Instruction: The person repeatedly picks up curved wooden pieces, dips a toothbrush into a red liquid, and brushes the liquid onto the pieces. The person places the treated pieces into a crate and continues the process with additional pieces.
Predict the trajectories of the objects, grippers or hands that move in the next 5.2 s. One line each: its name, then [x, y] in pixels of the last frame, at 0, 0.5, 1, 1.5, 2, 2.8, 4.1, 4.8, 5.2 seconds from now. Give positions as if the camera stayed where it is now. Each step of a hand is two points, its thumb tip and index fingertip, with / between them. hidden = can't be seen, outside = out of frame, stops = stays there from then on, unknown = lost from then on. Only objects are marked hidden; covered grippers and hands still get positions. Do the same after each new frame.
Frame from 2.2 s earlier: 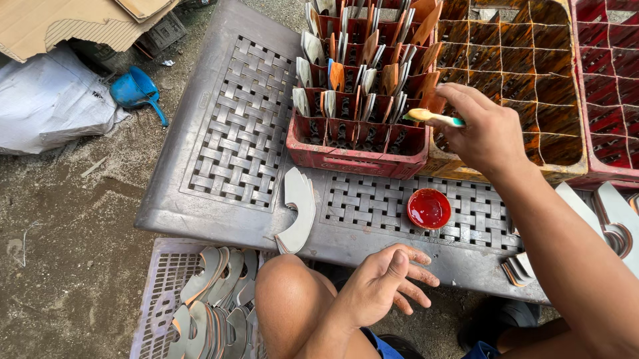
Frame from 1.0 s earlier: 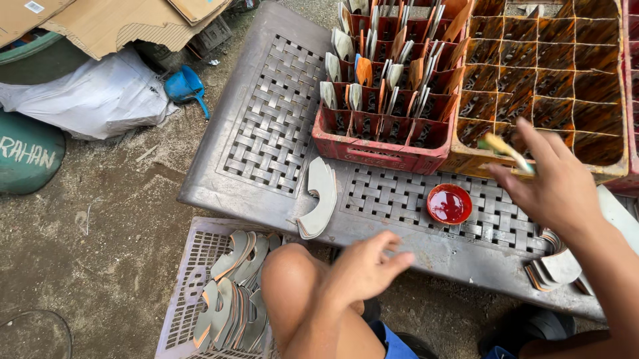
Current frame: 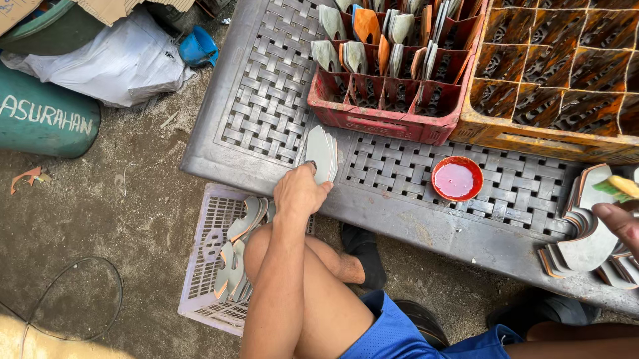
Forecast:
green and white toothbrush: [627, 189] [620, 193] [576, 188] [603, 167] [499, 192] [457, 199] [532, 181] [470, 186] [468, 200]
bunch of grey curved pieces: [323, 160] [323, 160] [361, 183] [427, 191] [428, 203] [415, 210] [468, 216] [393, 210] [410, 213]
orange curved piece: hidden hidden hidden [429, 197] [438, 211] [404, 160] stops
left hand: [329, 185]/[313, 172] [326, 183]/[312, 168] [343, 199]/[360, 197] [407, 211]/[419, 207] [430, 223]/[416, 215] [401, 236]/[404, 214] [463, 249]/[445, 236] [388, 220]/[383, 233] [409, 228]/[398, 241]
right hand: [593, 220]/[580, 232] [584, 205]/[573, 209] [531, 214]/[532, 187] [530, 188]/[533, 201] [454, 216]/[455, 220] [430, 224]/[446, 182] [486, 198]/[493, 167] [486, 200]/[495, 190] [477, 206]/[488, 202]

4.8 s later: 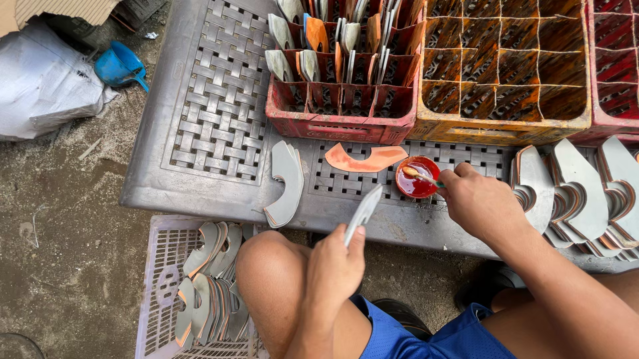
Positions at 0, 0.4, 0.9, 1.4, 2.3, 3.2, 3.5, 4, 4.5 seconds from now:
green and white toothbrush: [427, 179] [428, 193] [430, 205] [447, 211] [433, 183] [486, 159] [447, 216] [462, 189] [432, 228]
bunch of grey curved pieces: [362, 214] [380, 215] [382, 216] [373, 215] [390, 191] [394, 189] [388, 188] [390, 190] [402, 194]
left hand: [358, 225]/[355, 238] [380, 230]/[370, 244] [383, 231]/[372, 244] [369, 227]/[362, 240] [381, 213]/[400, 229] [380, 217]/[401, 230] [374, 214]/[396, 227] [378, 215]/[398, 230] [360, 229]/[406, 232]
right hand: [443, 190]/[449, 181] [437, 198]/[446, 193] [443, 220]/[450, 211] [471, 213]/[467, 230] [450, 209]/[444, 184] [487, 179]/[490, 158] [477, 230]/[458, 207] [477, 211]/[468, 187] [457, 243]/[434, 223]

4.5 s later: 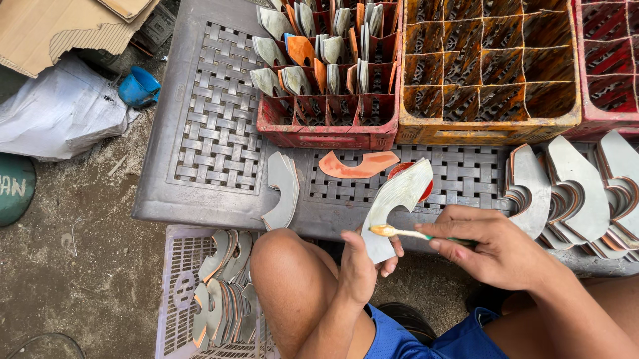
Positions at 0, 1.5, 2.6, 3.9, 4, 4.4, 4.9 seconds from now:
green and white toothbrush: [415, 234] [416, 218] [422, 180] [467, 181] [478, 155] [496, 148] [470, 161]
bunch of grey curved pieces: [386, 201] [380, 202] [372, 195] [424, 192] [426, 190] [432, 193] [421, 187]
left hand: [343, 237]/[395, 238] [328, 229]/[386, 234] [341, 227]/[381, 234] [408, 230]/[390, 204] [410, 230]/[393, 205] [412, 232]/[397, 207] [410, 226]/[393, 201]
right hand: [439, 248]/[417, 229] [437, 239]/[422, 213] [435, 204]/[435, 183] [501, 194]/[482, 173] [509, 180]/[495, 159] [521, 174]/[514, 150] [481, 188]/[479, 165]

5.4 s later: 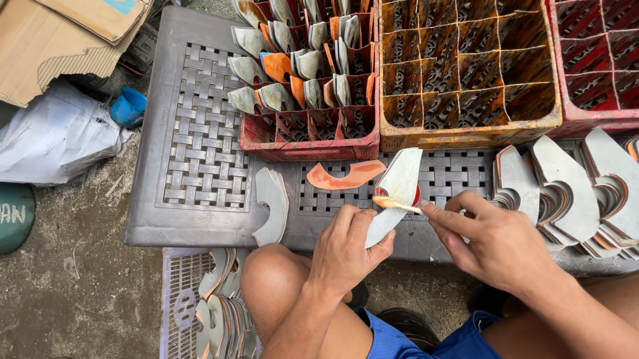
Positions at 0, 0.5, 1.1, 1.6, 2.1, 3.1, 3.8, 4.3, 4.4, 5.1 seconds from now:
green and white toothbrush: [409, 208] [457, 168] [421, 222] [420, 211] [410, 236] [481, 156] [422, 259] [471, 185] [457, 186] [421, 197]
bunch of grey curved pieces: [400, 196] [407, 200] [399, 196] [397, 198] [404, 201] [414, 207] [419, 246] [411, 202] [410, 203] [317, 186]
left hand: [393, 236]/[374, 214] [396, 241]/[378, 216] [404, 255]/[363, 200] [403, 258]/[353, 194] [407, 261]/[357, 195] [408, 265]/[371, 208] [412, 282]/[389, 214] [447, 267]/[420, 201] [438, 256]/[423, 206] [346, 206]/[331, 182]
right hand: [445, 225]/[428, 199] [481, 192]/[469, 168] [465, 239]/[438, 212] [456, 234]/[431, 209] [457, 247]/[423, 224] [504, 183]/[498, 158] [431, 273]/[405, 215] [419, 232]/[431, 197] [417, 236]/[438, 190] [435, 205]/[445, 199]

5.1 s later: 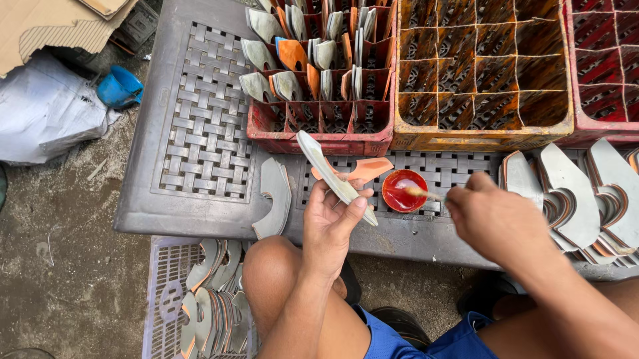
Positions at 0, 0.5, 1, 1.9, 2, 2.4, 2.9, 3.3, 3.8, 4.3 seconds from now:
green and white toothbrush: [433, 196] [447, 175] [419, 213] [471, 171] [451, 193] [466, 182] [441, 198] [461, 170] [497, 177] [449, 218]
bunch of grey curved pieces: [332, 179] [336, 182] [337, 185] [407, 233] [406, 234] [401, 231] [397, 230] [404, 234] [411, 203] [413, 210]
left hand: [362, 202]/[346, 176] [362, 203]/[349, 178] [363, 205]/[350, 179] [412, 277]/[429, 239] [411, 278]/[427, 238] [413, 278]/[424, 236] [422, 283]/[422, 239] [426, 290]/[430, 248] [411, 253]/[408, 216] [383, 242]/[393, 208]
right hand: [449, 205]/[457, 200] [462, 198]/[468, 189] [434, 218]/[437, 218] [485, 194]/[485, 175] [476, 212]/[472, 192] [479, 205]/[478, 186] [458, 217]/[454, 199] [475, 195]/[476, 179] [511, 198]/[513, 176] [471, 231]/[467, 214]

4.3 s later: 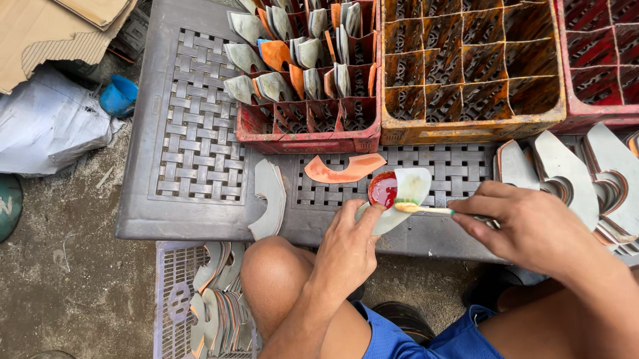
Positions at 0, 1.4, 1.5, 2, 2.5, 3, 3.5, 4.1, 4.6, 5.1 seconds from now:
green and white toothbrush: [435, 210] [439, 215] [433, 219] [443, 195] [459, 172] [423, 205] [450, 178] [480, 155] [380, 303] [338, 316]
bunch of grey curved pieces: [401, 204] [406, 207] [404, 205] [397, 198] [393, 194] [391, 191] [394, 194] [410, 203] [357, 209] [319, 221]
left hand: [373, 238]/[380, 203] [367, 240]/[383, 206] [369, 238]/[381, 205] [372, 234]/[375, 199] [373, 231]/[371, 194] [373, 230]/[346, 172] [369, 232]/[354, 173] [388, 240]/[368, 180] [357, 215]/[383, 218] [306, 235]/[350, 222]
right hand: [457, 222]/[454, 205] [459, 231]/[453, 210] [454, 233]/[447, 215] [461, 208]/[462, 192] [470, 188]/[473, 171] [440, 218]/[441, 202] [467, 198]/[470, 179] [470, 199]/[503, 120] [401, 263]/[363, 238] [353, 276]/[320, 257]

